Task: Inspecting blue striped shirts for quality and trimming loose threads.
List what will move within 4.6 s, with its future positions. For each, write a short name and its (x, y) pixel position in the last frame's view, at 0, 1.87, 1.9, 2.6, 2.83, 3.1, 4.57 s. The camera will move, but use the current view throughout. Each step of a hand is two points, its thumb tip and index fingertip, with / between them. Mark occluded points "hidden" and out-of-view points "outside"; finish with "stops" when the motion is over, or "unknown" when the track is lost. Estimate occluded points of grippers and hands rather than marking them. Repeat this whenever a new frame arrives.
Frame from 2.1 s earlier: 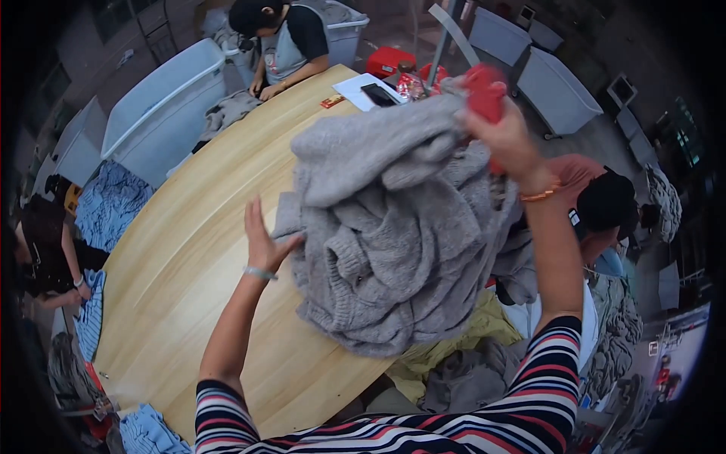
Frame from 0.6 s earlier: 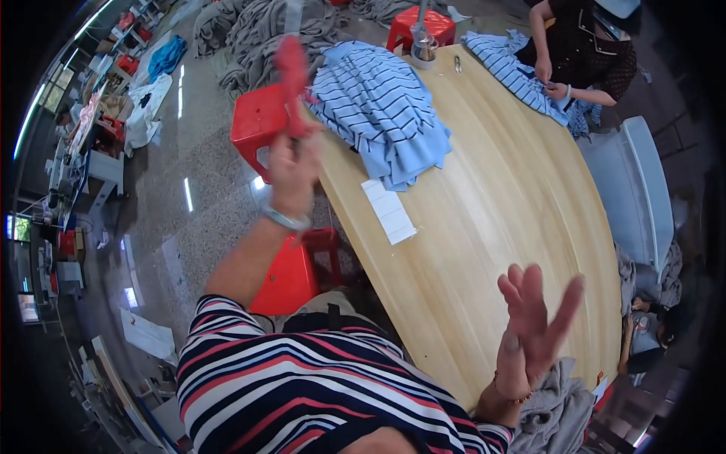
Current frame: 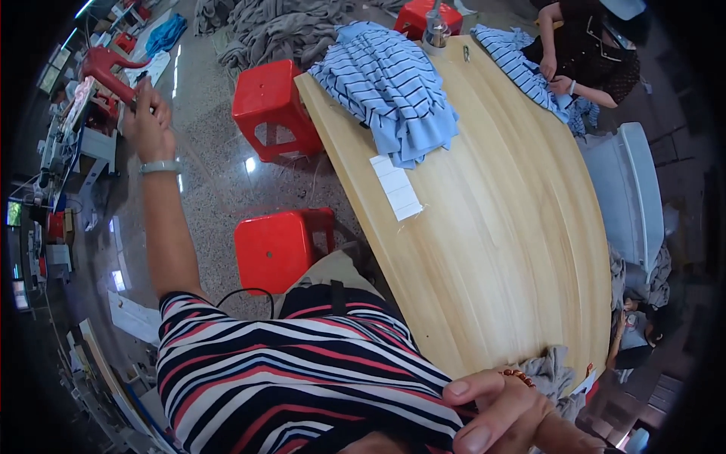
red tagging gun: (104, 68) (232, 100) (229, 100) (241, 102) (244, 101) (236, 102) (236, 102)
left hand: (141, 87)/(143, 87) (221, 111)/(218, 103) (220, 111)/(217, 103) (230, 107)/(229, 105) (235, 108)/(232, 99) (246, 113)/(256, 130) (206, 248)/(221, 246)
right hand: outside/(600, 443) (426, 227)/(412, 234) (422, 227)/(408, 234) (354, 191)/(354, 192) (346, 199)/(350, 187) (336, 197)/(340, 187) (340, 244)/(347, 238)

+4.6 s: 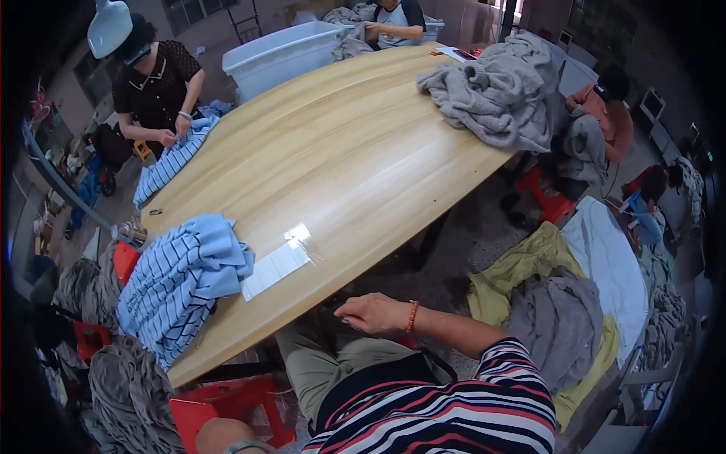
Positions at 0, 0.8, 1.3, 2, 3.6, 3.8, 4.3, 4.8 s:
small thread snips: (214, 314) (214, 314) (227, 306) (249, 293) hidden hidden hidden hidden
stack of blue striped shirts: (181, 284) (181, 284) (181, 284) (181, 284) (191, 288) (192, 290) (195, 285) (206, 304)
left hand: outside/(276, 453) (342, 292)/(350, 292) (342, 344)/(302, 336) (333, 347)/(296, 337) (195, 324)/(171, 308) (215, 320)/(194, 306) (170, 349)/(173, 351) (168, 317)/(158, 319)
right hand: (347, 320)/(340, 313) (381, 273)/(371, 271) (269, 327)/(258, 325) (262, 323)/(255, 322) (231, 254)/(220, 246) (264, 239)/(254, 239) (189, 213)/(195, 195) (210, 279)/(220, 267)

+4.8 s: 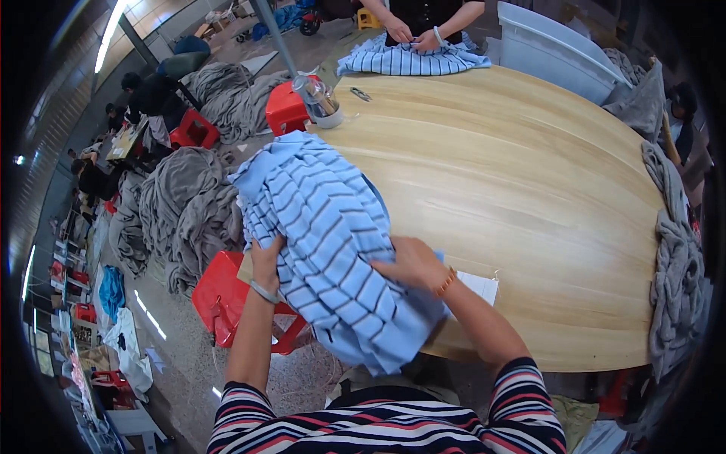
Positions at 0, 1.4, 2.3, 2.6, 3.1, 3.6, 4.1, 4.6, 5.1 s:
small thread snips: hidden hidden hidden hidden (370, 282) (343, 259) (337, 247) (335, 249) (337, 253)
stack of blue striped shirts: (335, 250) (387, 248) (451, 304) stops
blue striped buttoned shirt: hidden (321, 226) (346, 150) (370, 211) (387, 224) (402, 223) (400, 218) (399, 218) (405, 216)
left hand: (283, 236)/(270, 221) (257, 251)/(255, 225) (245, 120)/(244, 113) (321, 245)/(323, 216) (317, 279)/(324, 257) (356, 230)/(359, 230) (353, 233)/(356, 232) (348, 241)/(350, 234) (349, 250)/(353, 245)
right hand: (370, 265)/(388, 249) (391, 273)/(400, 239) (466, 62)/(469, 39) (403, 240)/(416, 200) (399, 298)/(409, 267) (372, 276)/(380, 249) (366, 261)/(378, 238) (355, 263)/(368, 243) (355, 262)/(360, 252)

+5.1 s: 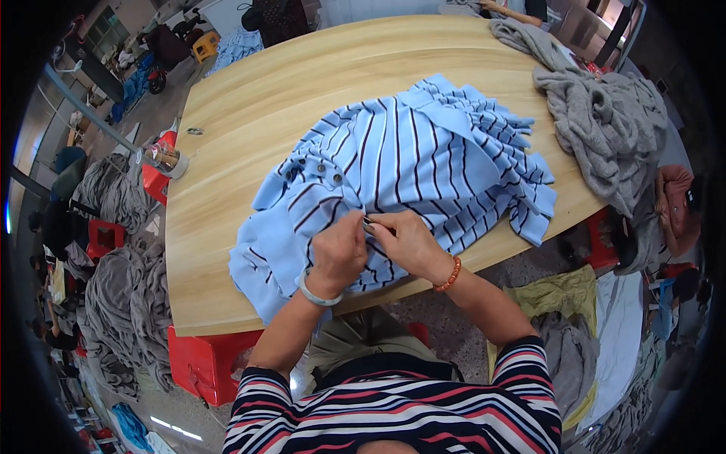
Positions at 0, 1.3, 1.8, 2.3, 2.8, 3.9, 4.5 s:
small thread snips: (368, 225) (349, 251) (346, 253) (357, 279) (322, 273) hidden hidden
blue striped buttoned shirt: (397, 165) (383, 182) (382, 182) (378, 190) (367, 196) stops
left hand: (362, 222)/(365, 215) (335, 245)/(334, 238) (331, 250)/(329, 243) (310, 267)/(314, 263) (315, 274)/(316, 267) (301, 261)/(312, 260) (300, 261)/(304, 256)
right hand: (372, 231)/(369, 220) (362, 258)/(355, 236) (359, 255)/(358, 246) (370, 287)/(363, 269) (333, 282)/(326, 262) stops

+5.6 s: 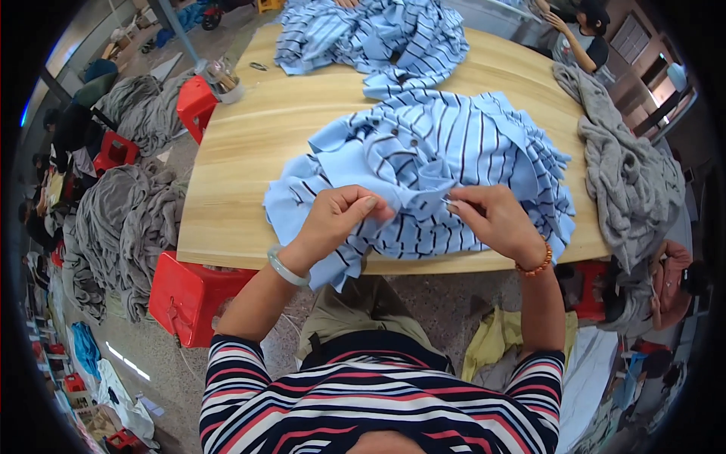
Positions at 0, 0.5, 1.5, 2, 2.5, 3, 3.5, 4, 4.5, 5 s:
small thread snips: (451, 204) (477, 204) (370, 213) hidden hidden hidden hidden hidden hidden hidden
blue striped buttoned shirt: (437, 153) (438, 159) (437, 156) (436, 167) (415, 125) (458, 97) stops
blue striped buttoned shirt: hidden hidden hidden hidden hidden (387, 193) (380, 205) (398, 169) (392, 175) (403, 160)
left hand: (376, 200)/(382, 201) (355, 196)/(362, 200) (358, 211)/(366, 201) (318, 265)/(325, 255) (329, 103)/(334, 93) (319, 202)/(305, 162) (298, 262)/(300, 254) (274, 170)/(274, 171) (263, 138)/(261, 140) (311, 141)/(299, 127)
right hand: (449, 205)/(448, 196) (482, 212)/(481, 200) (376, 223)/(373, 209) (458, 218)/(469, 185) (495, 106)/(493, 100) (446, 165)/(439, 135) (464, 192)/(457, 188) (428, 77)/(434, 66) (493, 208)/(488, 201) (462, 120)/(469, 110)

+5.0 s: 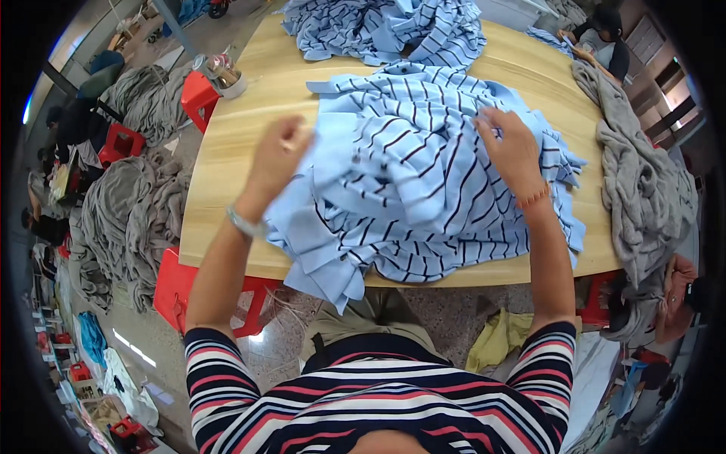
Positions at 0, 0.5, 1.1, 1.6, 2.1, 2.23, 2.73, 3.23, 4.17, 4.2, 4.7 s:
small thread snips: hidden hidden hidden hidden (425, 198) (419, 196) (418, 199) (408, 198) (385, 197) (385, 198) (424, 228)
blue striped buttoned shirt: (414, 165) (410, 164) (452, 151) (460, 163) (467, 164) (464, 161) (459, 163) (458, 162) (450, 157) (450, 158) (447, 172)
left hand: (314, 142)/(301, 125) (298, 130)/(304, 122) (420, 184)/(413, 185) (420, 190)/(419, 186) (407, 192)/(412, 183) (408, 202)/(418, 192) (384, 191)/(386, 184) (388, 187)/(392, 178) (383, 212)/(385, 204) (382, 212)/(384, 205) (378, 225)/(379, 211)
right hand: (482, 125)/(489, 113) (485, 183)/(482, 175) (491, 114)/(491, 111) (472, 215)/(477, 186) (428, 213)/(436, 202) (421, 210)/(429, 199) (429, 213)/(432, 196) (418, 212)/(422, 198) (398, 204)/(402, 202) (398, 203)/(403, 203) (434, 234)/(435, 223)

